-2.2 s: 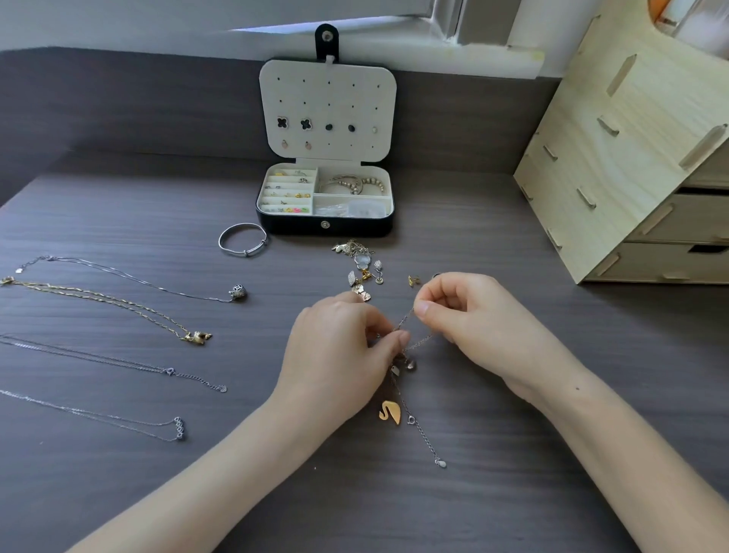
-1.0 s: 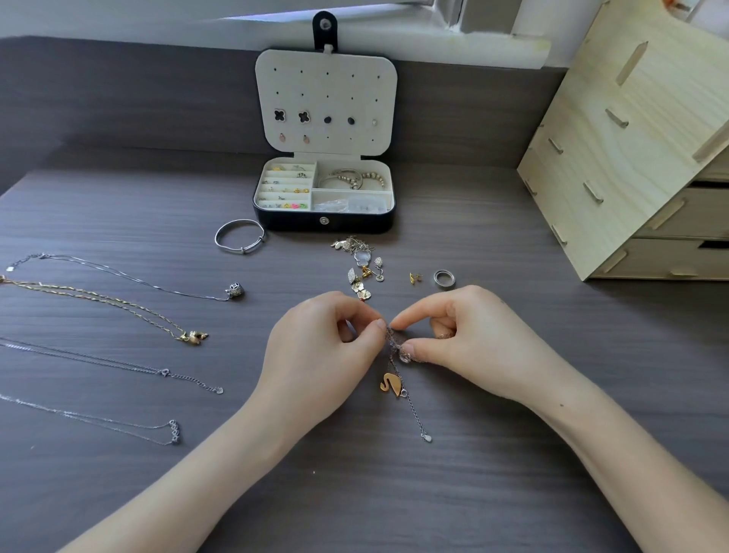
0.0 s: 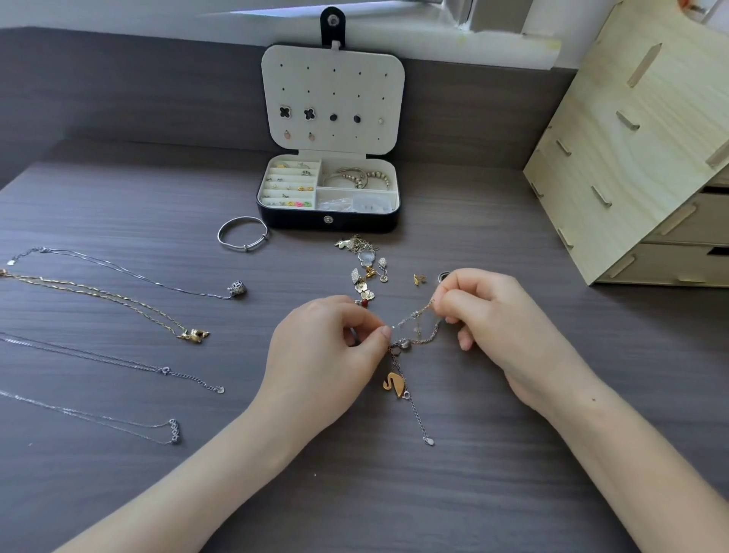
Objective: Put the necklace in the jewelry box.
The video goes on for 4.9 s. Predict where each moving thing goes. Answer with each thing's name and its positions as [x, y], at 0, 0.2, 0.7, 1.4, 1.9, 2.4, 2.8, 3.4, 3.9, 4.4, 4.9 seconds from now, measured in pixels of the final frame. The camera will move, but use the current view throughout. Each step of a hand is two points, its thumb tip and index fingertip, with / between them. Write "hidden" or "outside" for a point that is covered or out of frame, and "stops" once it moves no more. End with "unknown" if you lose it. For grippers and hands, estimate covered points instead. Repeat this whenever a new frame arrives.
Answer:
gold necklace with swan pendant: [406, 348] [406, 346] [413, 339] [432, 336] [421, 399] [407, 412] [407, 404] [415, 410] [423, 428] [421, 423] [425, 429]
thin silver chain with bead: [401, 347] [399, 346] [396, 344] [391, 344] [399, 395] [397, 397] [394, 396] [398, 384] [398, 403] [397, 399] [395, 412]
left hand: [389, 323]/[389, 344] [376, 324]/[374, 341] [364, 321]/[364, 337] [395, 423]/[400, 390] [362, 425]/[346, 437] [386, 408]/[370, 414] [372, 382]/[358, 394] [362, 385]/[379, 377] [366, 414]/[398, 398] [367, 416]/[398, 377] [371, 416]/[390, 394]
right hand: [429, 301]/[435, 320] [449, 293]/[441, 308] [472, 278]/[469, 287] [506, 300]/[503, 313] [438, 368]/[451, 354] [405, 409]/[422, 410] [418, 390]/[430, 403] [418, 350]/[427, 372] [413, 360]/[427, 374] [416, 412]/[448, 379] [429, 435]/[448, 444]

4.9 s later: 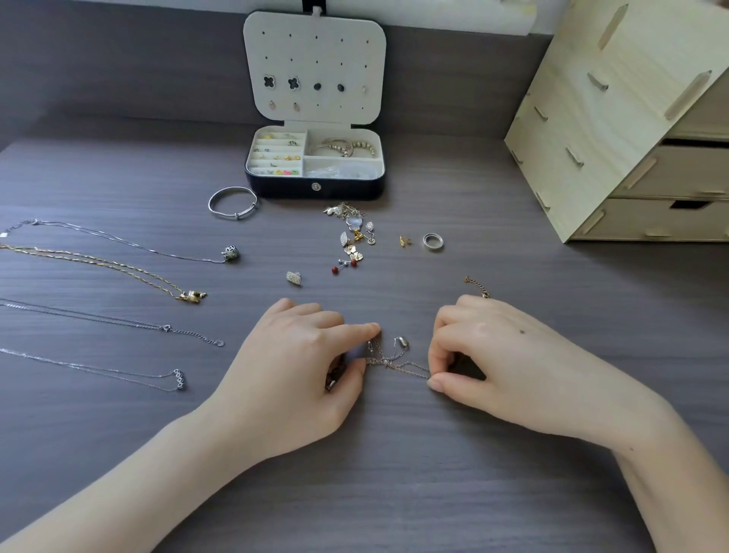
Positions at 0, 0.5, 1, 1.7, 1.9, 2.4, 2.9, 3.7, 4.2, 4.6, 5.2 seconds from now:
gold necklace with swan pendant: [412, 369] [389, 362] [409, 371] [388, 364] [398, 368] [398, 364] [395, 359] [362, 364] [360, 363] [384, 359] [391, 358]
thin silver chain with bead: [384, 357] [378, 356] [379, 351] [369, 352] [369, 359] [368, 357] [370, 351] [372, 346] [368, 350] [371, 355] [369, 346]
left hand: [362, 359]/[379, 343] [361, 360]/[367, 340] [351, 365]/[370, 369] [335, 377]/[373, 380] [333, 378]/[373, 381] [329, 369]/[372, 390] [322, 352]/[369, 359] [323, 337]/[373, 349] [316, 334]/[361, 338] [311, 346]/[364, 334] [315, 349]/[371, 345]
right hand: [415, 374]/[433, 381] [393, 367]/[399, 354] [391, 328]/[395, 326] [374, 338]/[380, 339] [358, 342]/[376, 332] [363, 333]/[366, 322] [380, 336]/[389, 336] [398, 370]/[376, 352] [396, 377]/[381, 359] [400, 392]/[391, 387] [394, 394]/[379, 367]

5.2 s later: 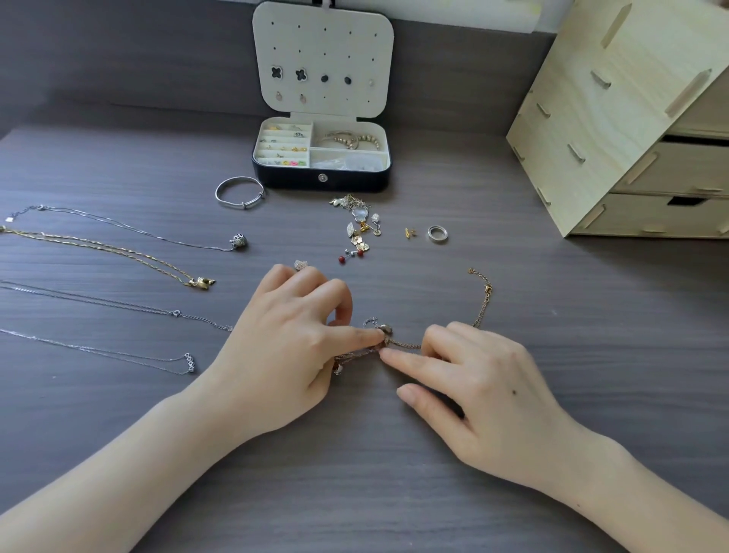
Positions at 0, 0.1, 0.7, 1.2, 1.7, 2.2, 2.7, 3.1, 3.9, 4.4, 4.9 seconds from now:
gold necklace with swan pendant: [399, 344] [400, 341] [391, 366] [389, 348] [390, 347] [389, 359] [409, 373] [413, 366] [422, 344] [429, 345] [417, 336]
thin silver chain with bead: [377, 333] [377, 337] [371, 343] [364, 345] [369, 328] [377, 334] [366, 325] stops
left hand: [324, 334]/[378, 333] [323, 333]/[373, 330] [348, 316]/[365, 320] [348, 317]/[370, 321] [367, 330]/[378, 328] [382, 317]/[367, 334] [364, 286]/[364, 303] [355, 277]/[357, 290] [358, 273]/[358, 284] [339, 254]/[343, 269] [357, 300]/[365, 298]
right hand: [402, 378]/[385, 354] [404, 385]/[387, 363] [408, 379]/[414, 401] [399, 349]/[407, 361] [385, 338]/[403, 332] [395, 312]/[395, 316] [427, 304]/[426, 315] [410, 307]/[419, 292] [441, 272]/[435, 289] [474, 257]/[466, 273] [434, 281]/[443, 269]

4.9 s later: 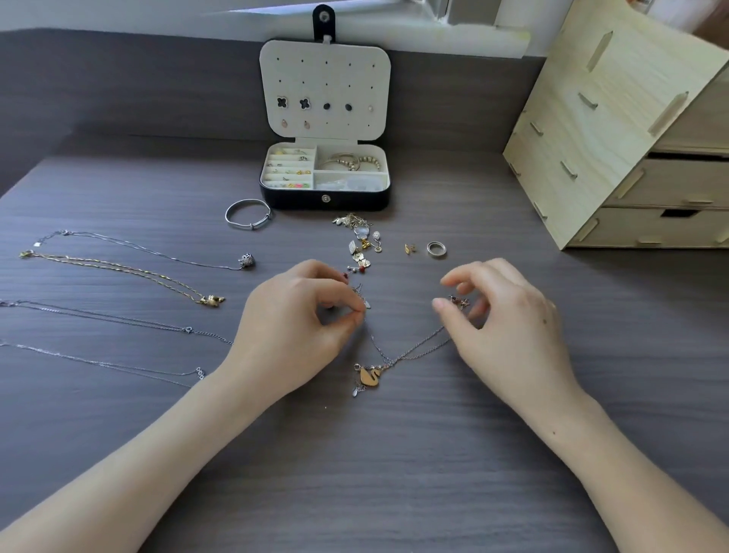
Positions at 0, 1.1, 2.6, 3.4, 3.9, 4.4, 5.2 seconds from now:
gold necklace with swan pendant: [417, 349] [409, 349] [392, 375] [388, 390] [390, 384] [381, 366] [393, 369]
thin silver chain with bead: [371, 337] [363, 328] [373, 351] [367, 348] [371, 356] [376, 400] [367, 355]
left hand: [359, 315]/[366, 313] [387, 386]/[378, 375] [353, 385]/[361, 394] [350, 379]/[364, 373] [346, 400]/[359, 398] [369, 444]/[393, 439] [359, 364]/[356, 390]
right hand: [432, 295]/[440, 284] [406, 330]/[402, 344] [389, 377]/[408, 389] [371, 361]/[380, 365] [374, 402]/[393, 395] [308, 353]/[308, 355] [411, 325]/[369, 328]

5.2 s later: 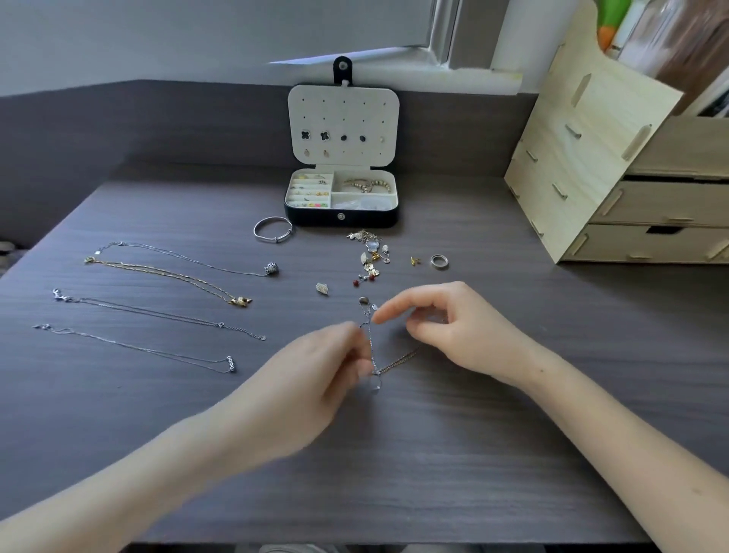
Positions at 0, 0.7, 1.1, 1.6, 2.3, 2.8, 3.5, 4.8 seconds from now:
gold necklace with swan pendant: [396, 363] [378, 372] [378, 372] [378, 372] [398, 361] [376, 347] [295, 334] [112, 384]
thin silver chain with bead: [371, 340] [243, 241] [215, 238] [225, 245] stops
left hand: [366, 352]/[363, 374] [167, 202]/[176, 200] [140, 219]/[157, 217] [175, 216]/[184, 208] [335, 356]/[337, 349] [268, 327]/[269, 317] [149, 321]/[162, 323] [269, 250]/[284, 251]
right hand: [413, 324]/[375, 324] [328, 259]/[323, 272] [286, 236]/[285, 245] [324, 245]/[321, 245] [449, 312]/[445, 307] [470, 298]/[468, 295] [417, 333]/[400, 345] [398, 266]/[390, 273]

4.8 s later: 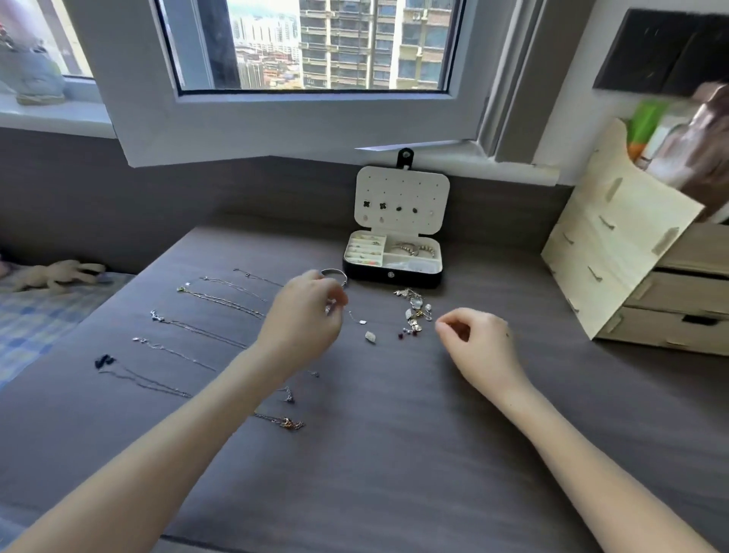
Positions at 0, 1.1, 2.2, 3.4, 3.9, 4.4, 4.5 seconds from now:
tangled necklaces with pale stone pendant: [411, 296] [412, 284] [462, 426] [428, 410] [425, 407] [429, 425] [431, 428]
small silver earring: hidden hidden hidden [461, 388] [451, 353] stops
left hand: [333, 298]/[344, 299] [356, 284]/[370, 283] [444, 406]/[449, 398] [412, 373]/[407, 357] [410, 421]/[404, 407] [404, 449]/[401, 452] [410, 439]/[405, 429]
right hand: [441, 324]/[433, 329] [416, 260]/[414, 273] [476, 406]/[472, 411] [457, 381]/[458, 384] [422, 412]/[432, 406] [434, 441]/[444, 427] [427, 413]/[437, 407]

